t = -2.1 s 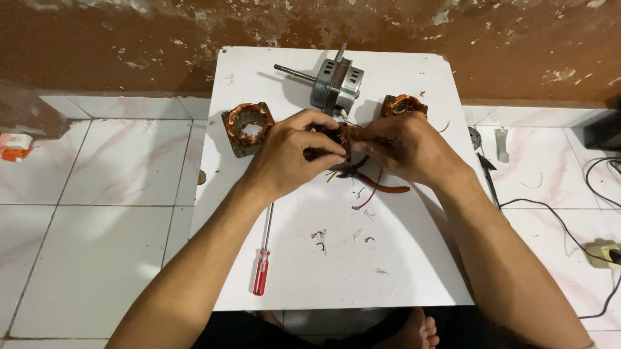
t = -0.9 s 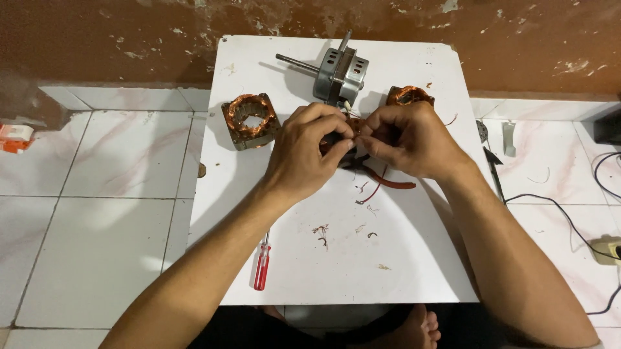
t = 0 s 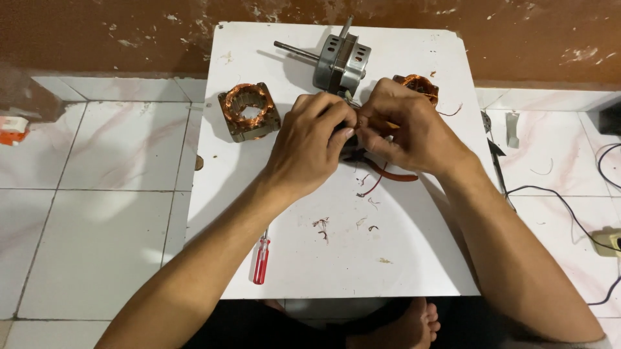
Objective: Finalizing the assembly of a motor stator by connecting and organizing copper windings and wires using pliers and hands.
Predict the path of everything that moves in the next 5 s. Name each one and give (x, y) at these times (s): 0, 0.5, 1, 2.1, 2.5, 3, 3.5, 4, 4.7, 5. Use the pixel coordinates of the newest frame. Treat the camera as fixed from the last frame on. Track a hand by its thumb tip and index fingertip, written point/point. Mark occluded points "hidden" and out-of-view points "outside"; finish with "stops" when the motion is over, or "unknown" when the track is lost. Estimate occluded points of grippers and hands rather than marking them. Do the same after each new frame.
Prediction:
motor stator with copper windings and lead wires: (344, 137) (349, 140) (352, 140) (345, 137) (344, 140) (341, 139) (343, 140) (338, 138) (334, 135) (331, 129)
left hand: (349, 126)/(354, 126) (354, 134)/(355, 134) (353, 136)/(352, 133) (353, 121)/(353, 127) (359, 126)/(352, 127) (352, 122)/(344, 129) (359, 132)/(353, 135) (352, 132)/(354, 128) (348, 127)/(342, 128) (340, 114)/(335, 118)
right hand: (359, 135)/(359, 128) (368, 139)/(369, 133) (371, 143)/(373, 140) (372, 144)/(376, 141) (371, 147)/(372, 136) (362, 149)/(369, 147) (374, 151)/(378, 141) (379, 147)/(371, 142) (382, 141)/(365, 134) (363, 130)/(357, 120)

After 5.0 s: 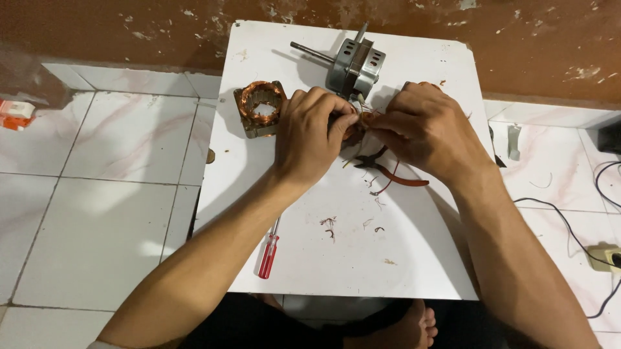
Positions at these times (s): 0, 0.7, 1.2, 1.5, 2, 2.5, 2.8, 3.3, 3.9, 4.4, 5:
orange-handled cutting tool: (388, 127) (397, 122) hidden hidden hidden (401, 128) hidden hidden hidden hidden hidden
left hand: (353, 113)/(347, 116) (356, 113)/(348, 111) (355, 112)/(347, 111) (356, 114)/(350, 111) (358, 114)/(352, 109) (358, 114)/(354, 110) (361, 111)/(357, 110) (360, 113)/(360, 111) (344, 104)/(360, 97) (334, 119)/(355, 92) (335, 122)/(358, 100)
right hand: (375, 129)/(370, 120) (373, 121)/(379, 111) (379, 117)/(382, 118) (376, 112)/(386, 122) (377, 114)/(377, 114) (374, 125)/(378, 114) (377, 123)/(373, 120) (377, 117)/(375, 112) (373, 113)/(366, 100) (365, 112)/(365, 114) (363, 118)/(377, 119)

